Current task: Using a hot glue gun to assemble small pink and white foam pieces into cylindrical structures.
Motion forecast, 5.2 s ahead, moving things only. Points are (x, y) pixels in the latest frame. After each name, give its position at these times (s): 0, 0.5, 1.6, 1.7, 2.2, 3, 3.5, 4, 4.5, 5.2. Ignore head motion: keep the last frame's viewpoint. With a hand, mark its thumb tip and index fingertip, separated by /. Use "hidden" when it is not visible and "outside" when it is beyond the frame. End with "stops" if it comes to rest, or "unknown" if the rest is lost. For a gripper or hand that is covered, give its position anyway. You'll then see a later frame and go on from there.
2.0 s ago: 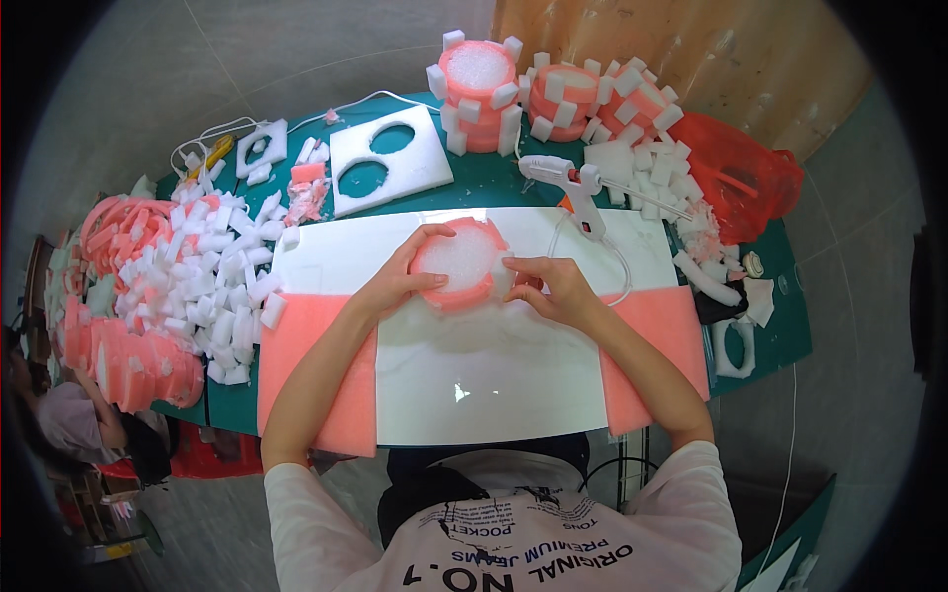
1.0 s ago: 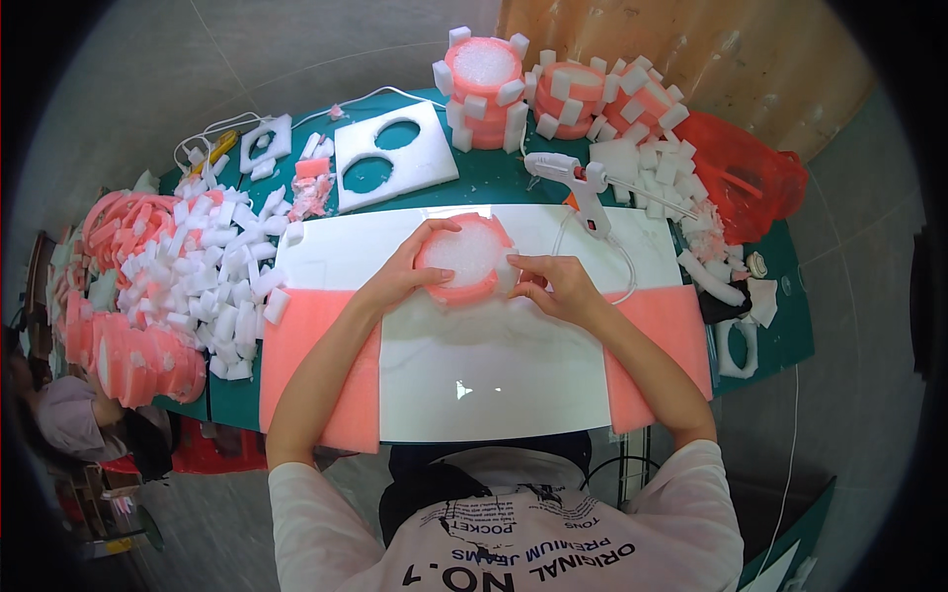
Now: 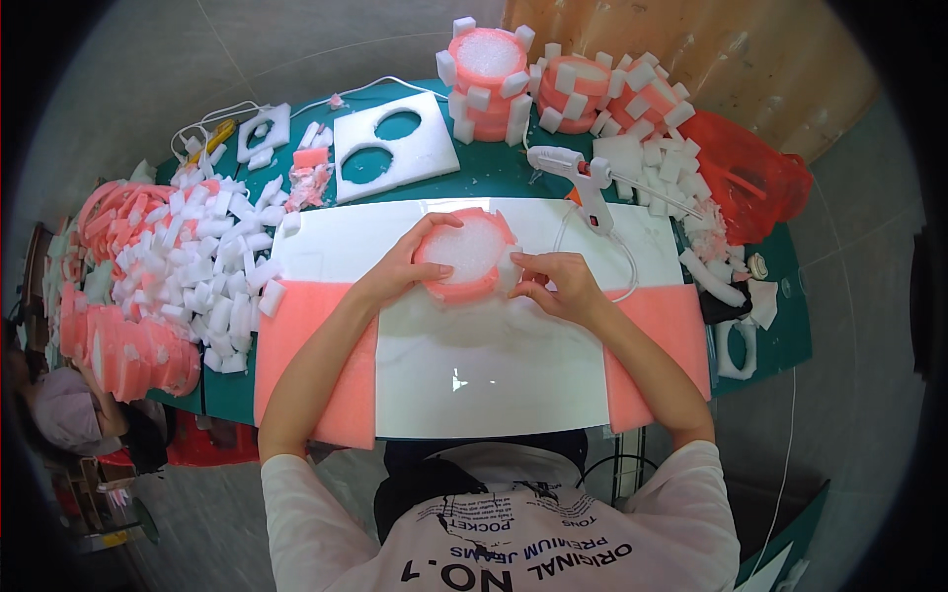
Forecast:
white foam block: (508, 268) (508, 268) (508, 266) (508, 266) (508, 267) (508, 267) (509, 270) (515, 264) (522, 255) (523, 252)
left hand: (450, 274)/(458, 227) (450, 273)/(458, 226) (450, 272)/(457, 227) (450, 272)/(457, 226) (451, 273)/(458, 227) (451, 273)/(459, 228) (451, 273)/(461, 228) (456, 265)/(467, 232) (450, 295)/(469, 225) (448, 287)/(472, 238)
right hand: (511, 294)/(505, 260) (510, 293)/(505, 258) (513, 288)/(506, 252) (512, 288)/(505, 252) (513, 288)/(507, 252) (512, 289)/(502, 250) (509, 296)/(500, 243) (509, 300)/(507, 227) (513, 289)/(521, 212) (518, 279)/(521, 208)

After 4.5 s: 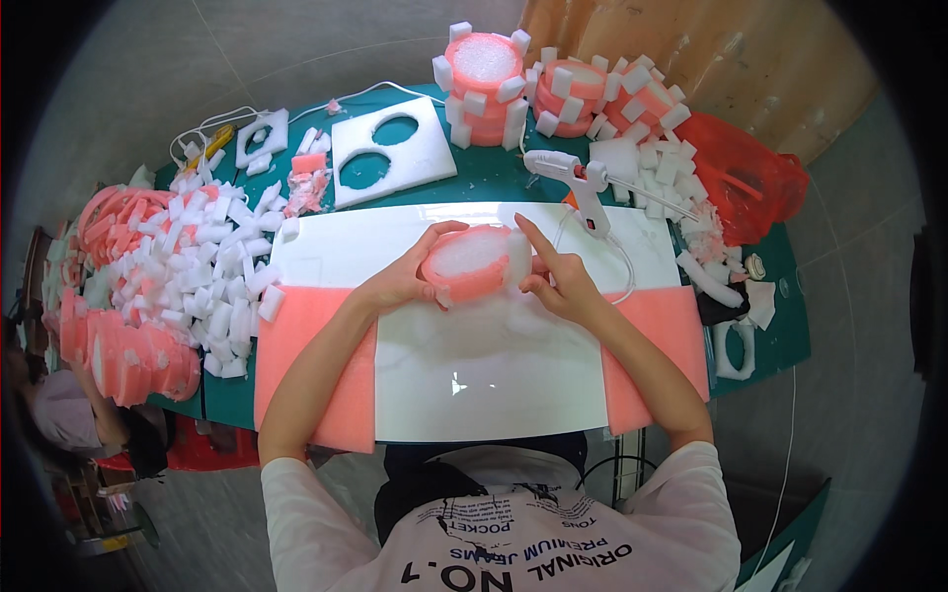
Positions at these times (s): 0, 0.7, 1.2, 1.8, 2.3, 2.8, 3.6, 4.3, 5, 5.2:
white foam block: (518, 259) (520, 256) (520, 261) (521, 266) (522, 267) (522, 265) (528, 241) stops
left hand: (448, 300)/(466, 230) (446, 292)/(470, 242) (447, 294)/(471, 246) (446, 299)/(471, 246) (448, 301)/(473, 247) (448, 301)/(472, 249) (452, 253)/(465, 252) (448, 261)/(446, 244) (444, 254)/(444, 249) (445, 253)/(445, 250)
right hand: (510, 293)/(518, 217) (515, 283)/(518, 212) (515, 294)/(514, 220) (517, 300)/(509, 227) (520, 298)/(506, 230) (522, 296)/(506, 228) (522, 270)/(521, 213) stops

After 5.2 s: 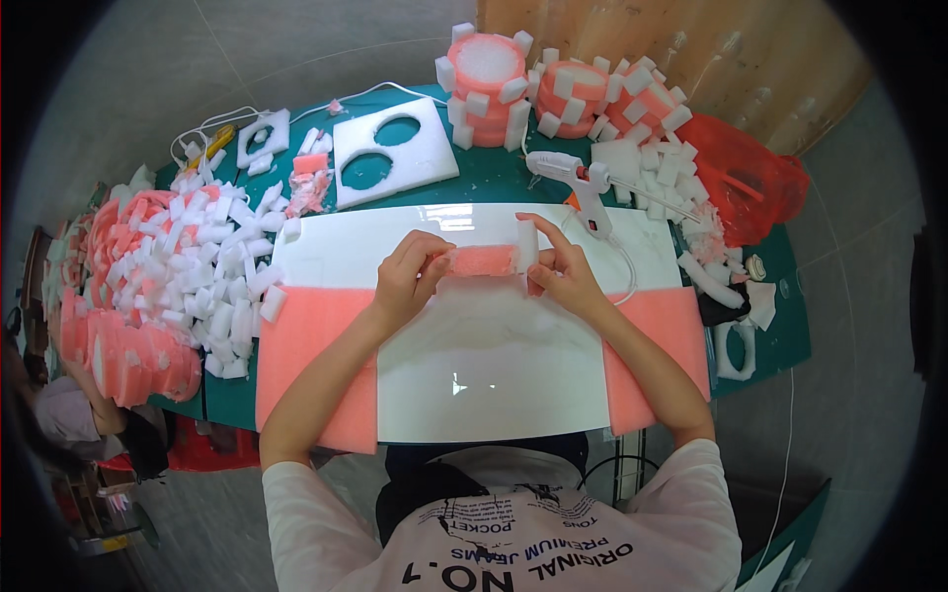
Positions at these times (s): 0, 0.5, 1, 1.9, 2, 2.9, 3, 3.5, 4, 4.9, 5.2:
left hand: (448, 254)/(448, 251) (457, 275)/(450, 249) (446, 263)/(450, 247) (444, 265)/(448, 248) (446, 264)/(449, 246) (456, 270)/(457, 244) (453, 269)/(457, 245) (446, 262)/(455, 243) (439, 255)/(456, 241) (430, 251)/(453, 244) (429, 249)/(452, 246)

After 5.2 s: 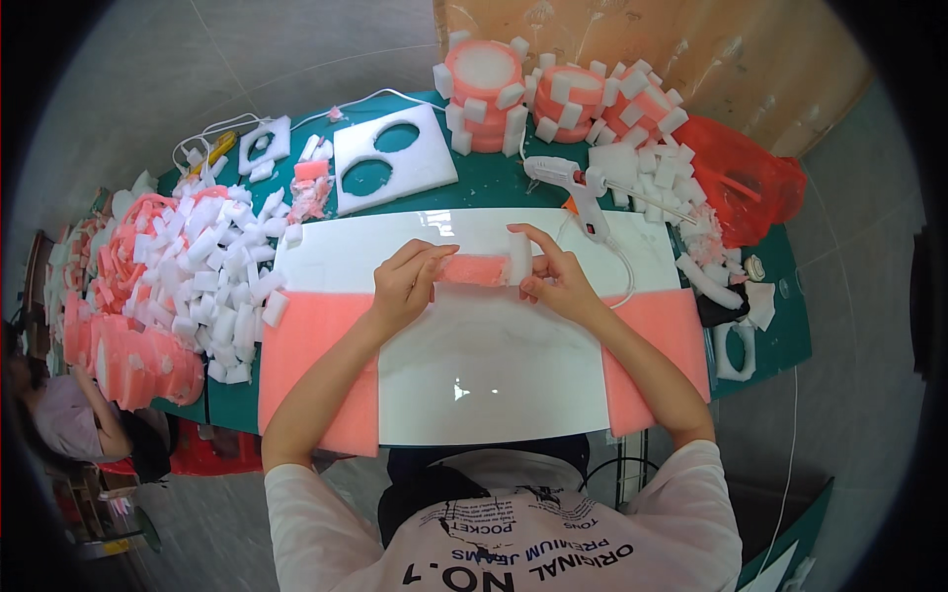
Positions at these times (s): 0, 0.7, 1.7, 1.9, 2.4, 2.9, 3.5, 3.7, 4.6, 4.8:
left hand: (429, 254)/(452, 251) (429, 251)/(451, 253) (430, 253)/(450, 258) (431, 253)/(450, 260) (426, 249)/(443, 264) (395, 219)/(403, 217) (384, 215)/(386, 207) (386, 216)/(382, 202) (424, 233)/(451, 238) (435, 258)/(471, 250)

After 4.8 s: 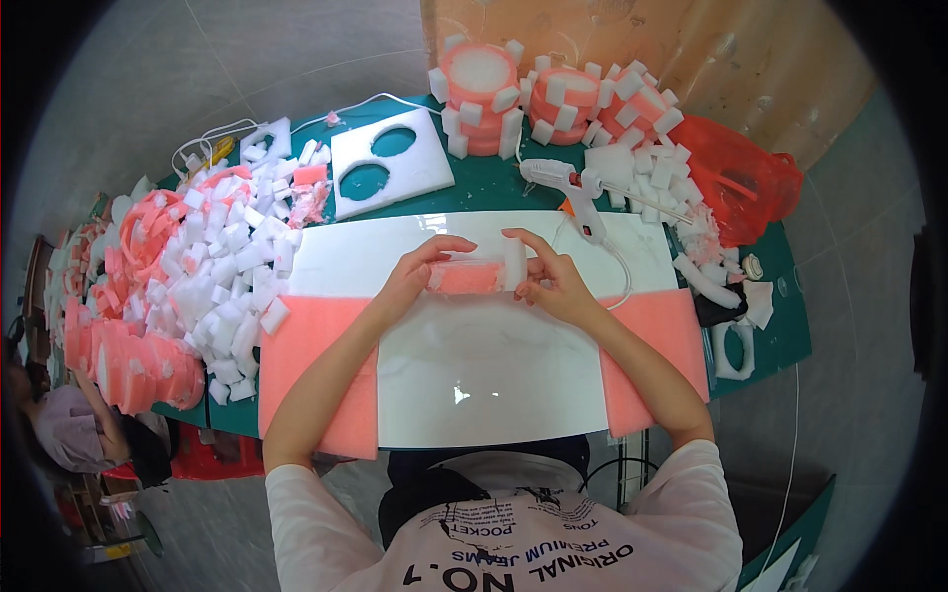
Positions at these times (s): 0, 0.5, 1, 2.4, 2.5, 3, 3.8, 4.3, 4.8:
left hand: (432, 262)/(468, 253) (460, 305)/(473, 256) (458, 302)/(472, 262) (457, 304)/(472, 262) (457, 306)/(472, 263) (457, 314)/(473, 268) stops
right hand: (509, 294)/(504, 232) (508, 295)/(504, 233) (508, 297)/(504, 234) (515, 283)/(509, 228) (517, 277)/(504, 237) (510, 284)/(493, 268) (510, 290)/(492, 267) (511, 300)/(495, 271) (515, 293)/(491, 272)

